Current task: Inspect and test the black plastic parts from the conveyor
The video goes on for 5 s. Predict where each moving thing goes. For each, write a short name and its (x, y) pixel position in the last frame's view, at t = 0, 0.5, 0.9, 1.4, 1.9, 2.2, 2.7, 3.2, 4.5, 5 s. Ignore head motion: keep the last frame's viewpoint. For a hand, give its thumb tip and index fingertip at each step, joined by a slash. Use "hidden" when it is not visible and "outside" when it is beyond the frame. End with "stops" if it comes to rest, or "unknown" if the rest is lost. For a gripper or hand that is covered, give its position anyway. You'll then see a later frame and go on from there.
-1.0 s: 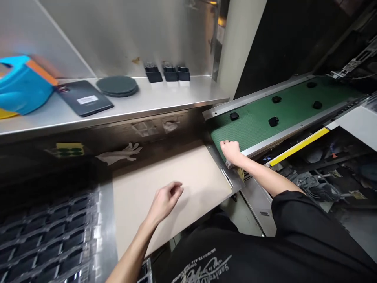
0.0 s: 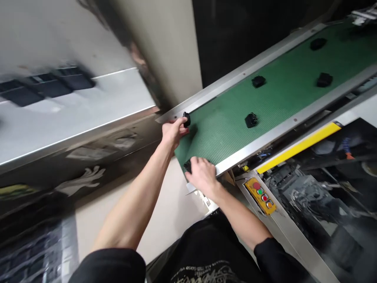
black plastic part: (188, 166) (69, 249) outside outside outside outside (23, 256) (14, 264) outside outside
black plastic part: (186, 119) outside outside outside outside outside outside outside outside outside
left hand: (184, 120)/(180, 122) outside/(42, 274) outside outside outside outside (17, 258)/(26, 257) outside/(28, 252) outside/(14, 271) outside
right hand: (190, 170)/(193, 165) (91, 230)/(77, 255) outside outside outside outside (45, 246)/(49, 245) (23, 269)/(54, 246) outside/(63, 254) outside/(64, 259)

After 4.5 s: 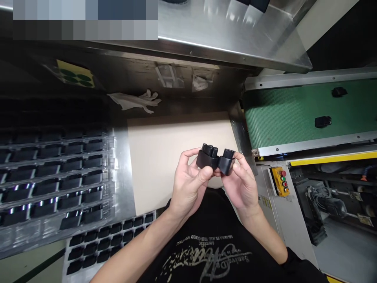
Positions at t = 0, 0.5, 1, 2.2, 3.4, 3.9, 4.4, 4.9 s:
black plastic part: (226, 162) (223, 167) (219, 170) (209, 157) (231, 166) (238, 161) (228, 168) (228, 172)
black plastic part: (207, 157) (196, 165) (195, 168) (190, 157) (212, 166) (218, 164) (210, 185) (207, 192)
left hand: (216, 167)/(202, 152) (205, 170)/(189, 159) (204, 172)/(190, 169) (188, 158)/(186, 157) (216, 172)/(209, 164) (222, 163)/(219, 168) (205, 185)/(218, 188) (201, 191)/(212, 199)
right hand: (233, 163)/(233, 156) (227, 171)/(235, 160) (221, 174)/(232, 162) (212, 157)/(223, 152) (230, 169)/(233, 164) (239, 164)/(239, 165) (233, 166)/(228, 170) (231, 167)/(229, 177)

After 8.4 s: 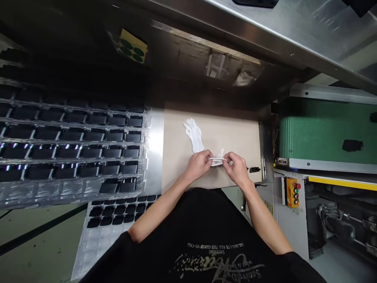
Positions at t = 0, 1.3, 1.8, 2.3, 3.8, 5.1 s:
white glove: (217, 160) (207, 190) (197, 193) (197, 185) (200, 170) (231, 164)
left hand: (211, 161)/(213, 161) (200, 193)/(196, 198) (199, 192)/(196, 191) (201, 186)/(197, 186) (228, 197)/(224, 174) (221, 193)/(221, 197)
right hand: (224, 160)/(223, 162) (209, 203)/(206, 205) (200, 214)/(209, 210) (203, 194)/(210, 199) (196, 178)/(194, 180) (221, 164)/(216, 153)

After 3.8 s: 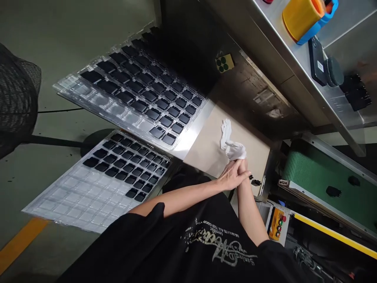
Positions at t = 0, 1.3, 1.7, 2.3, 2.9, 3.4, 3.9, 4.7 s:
white glove: (235, 150) (260, 154) (255, 158) (260, 163) (270, 155) hidden hidden hidden
white glove: (226, 132) (226, 132) (226, 132) (226, 132) (226, 132) (226, 132) (226, 132) (225, 144)
left hand: (249, 176)/(248, 161) (245, 171)/(246, 173) (242, 171)/(244, 169) (246, 179)/(246, 177) (247, 177)/(248, 177) (249, 160)/(249, 163) (224, 175)/(229, 176) (225, 145)/(219, 148)
right hand: (229, 154)/(225, 156) (254, 151)/(249, 144) (250, 154)/(248, 146) (266, 147)/(260, 146) (289, 146)/(280, 133) (254, 139)/(256, 136) (233, 151)/(232, 151) (224, 195)/(218, 203)

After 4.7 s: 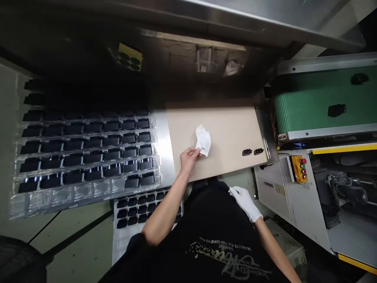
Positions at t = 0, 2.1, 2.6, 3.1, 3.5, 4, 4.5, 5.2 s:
white glove: (203, 141) (181, 156) (175, 174) hidden hidden hidden hidden hidden
right hand: (230, 187)/(230, 196) (193, 177)/(204, 180) (189, 190)/(199, 190) (190, 198)/(193, 198) (72, 43)/(83, 42) outside outside outside

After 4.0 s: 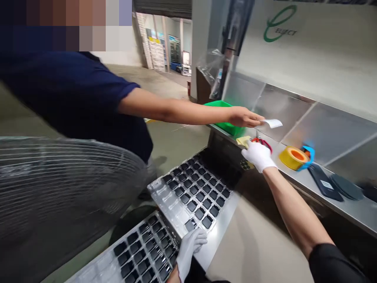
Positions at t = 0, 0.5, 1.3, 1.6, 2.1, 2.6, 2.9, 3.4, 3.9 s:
white paper slip: hidden hidden (278, 148) (262, 137) (260, 132) stops
yellow sticker sheet: (243, 141) (243, 141) (243, 141) (243, 141) (243, 141) (243, 141) (243, 141) (246, 147) (224, 150)
left hand: (202, 232)/(204, 233) (207, 226)/(206, 234) (211, 210)/(216, 212) unknown
right hand: (245, 151)/(247, 149) (247, 151)/(248, 148) (249, 158)/(249, 152) (276, 152)/(274, 152) (271, 140)/(271, 141) (252, 147)/(250, 144) (255, 138)/(254, 141) (255, 153)/(247, 149) (258, 148)/(254, 146)

